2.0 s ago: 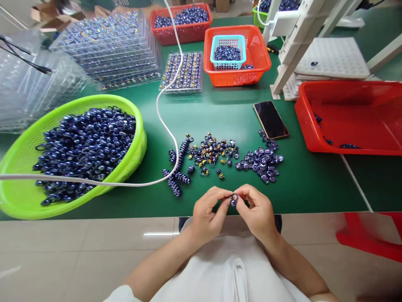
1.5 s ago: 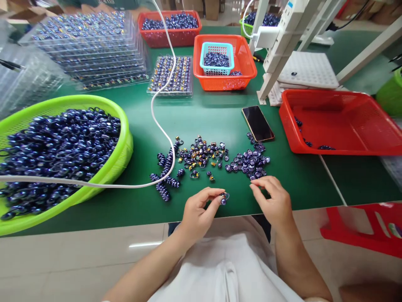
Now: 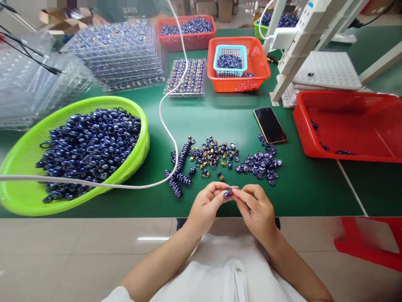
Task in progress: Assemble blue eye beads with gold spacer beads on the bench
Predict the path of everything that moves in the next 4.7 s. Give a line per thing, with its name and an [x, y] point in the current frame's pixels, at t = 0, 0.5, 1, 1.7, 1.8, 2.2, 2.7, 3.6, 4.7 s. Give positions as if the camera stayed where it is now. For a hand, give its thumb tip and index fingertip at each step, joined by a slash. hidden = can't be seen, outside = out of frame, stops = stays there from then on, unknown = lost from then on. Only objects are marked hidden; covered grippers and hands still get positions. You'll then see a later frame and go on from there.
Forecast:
dark blue bead ring: [227, 194] [228, 195] [231, 197] [236, 200] [236, 202] [234, 204] [235, 197] [235, 205] [230, 206]
left hand: [230, 191]/[229, 190] [229, 193]/[229, 189] [232, 195]/[232, 190] [231, 201]/[236, 195] [231, 201]/[236, 197] [229, 202]/[236, 199] [237, 206]/[236, 192] [244, 218]/[243, 193] [239, 214]/[239, 201]
right hand: [239, 197]/[232, 191] [238, 200]/[236, 200] [238, 199]/[236, 195] [237, 198]/[235, 192] [235, 200]/[233, 192] [234, 200]/[231, 195] [240, 197]/[236, 193] [236, 207]/[232, 204] [232, 209]/[228, 208]

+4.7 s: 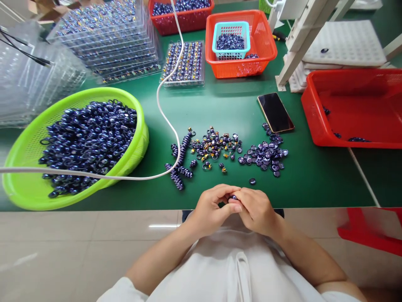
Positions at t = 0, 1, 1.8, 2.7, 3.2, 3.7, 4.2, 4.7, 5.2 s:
dark blue bead ring: [233, 198] [236, 196] [239, 190] [240, 187] [239, 187] [239, 187] [236, 186] [238, 187] [237, 182]
left hand: [242, 206]/[242, 193] [233, 191]/[234, 187] [238, 190]/[239, 185] [239, 188]/[236, 185] [239, 190]/[235, 184] [237, 190]/[233, 186] [237, 187]/[233, 184] [237, 186]/[232, 183] [235, 181]/[232, 179]
right hand: [235, 201]/[231, 201] [239, 193]/[232, 178] [242, 191]/[238, 187] [242, 192]/[238, 185] [242, 191]/[238, 185] [242, 192]/[236, 185] [241, 189]/[230, 179] [240, 191]/[234, 182] [245, 184]/[236, 173]

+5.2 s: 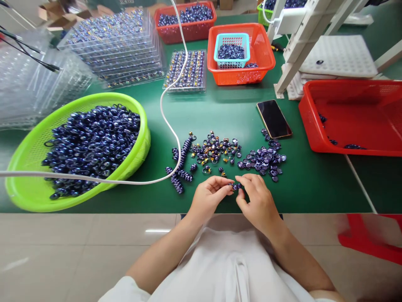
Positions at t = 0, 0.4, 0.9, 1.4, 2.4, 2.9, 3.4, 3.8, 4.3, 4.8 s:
dark blue bead ring: [237, 187] [234, 197] [239, 193] [237, 194] [239, 192] [240, 196] [234, 199] stops
left hand: [235, 186]/[232, 183] [233, 190]/[235, 189] [239, 203]/[240, 193] [238, 201]/[238, 197] [238, 200]/[236, 194] [235, 198]/[234, 192] [236, 203]/[242, 198] [236, 200]/[238, 196] stops
right hand: [244, 189]/[236, 178] [242, 197]/[234, 193] [243, 194]/[240, 195] [242, 196]/[241, 201] [244, 196]/[245, 199] [246, 198]/[244, 199] [235, 199]/[235, 199] [241, 198]/[238, 198] stops

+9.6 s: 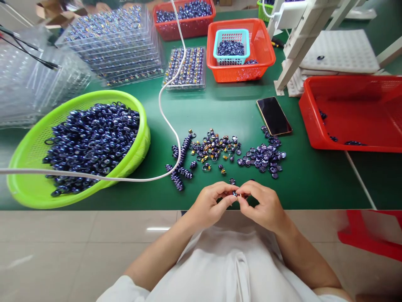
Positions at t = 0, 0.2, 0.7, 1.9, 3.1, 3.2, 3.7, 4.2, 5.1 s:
small gold flashing LED insert: [236, 194] [237, 194] [245, 181] hidden [253, 182] [253, 182] [253, 182] [254, 180] [261, 184]
left hand: [237, 197]/[242, 192] [237, 198]/[242, 194] [235, 195]/[239, 186] [233, 199]/[245, 189] [235, 199]/[231, 191] [235, 199]/[231, 191] [232, 194]/[230, 189] stops
right hand: [241, 197]/[237, 197] [243, 197]/[237, 196] [251, 186]/[247, 185] [244, 193]/[239, 195] [244, 202]/[242, 200] [244, 202]/[240, 199] [276, 186]/[273, 179] [259, 184]/[254, 179] [265, 185]/[258, 183]

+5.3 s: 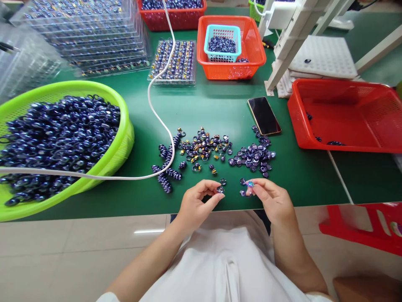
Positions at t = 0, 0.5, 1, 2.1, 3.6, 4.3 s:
small gold flashing LED insert: [250, 185] [246, 186] [228, 191] [224, 190] [232, 196] [234, 200]
right hand: [253, 186]/[248, 184] [250, 188]/[244, 187] [236, 195]/[234, 197] [226, 205]/[223, 202] [235, 197]/[234, 198] [236, 202]/[235, 202]

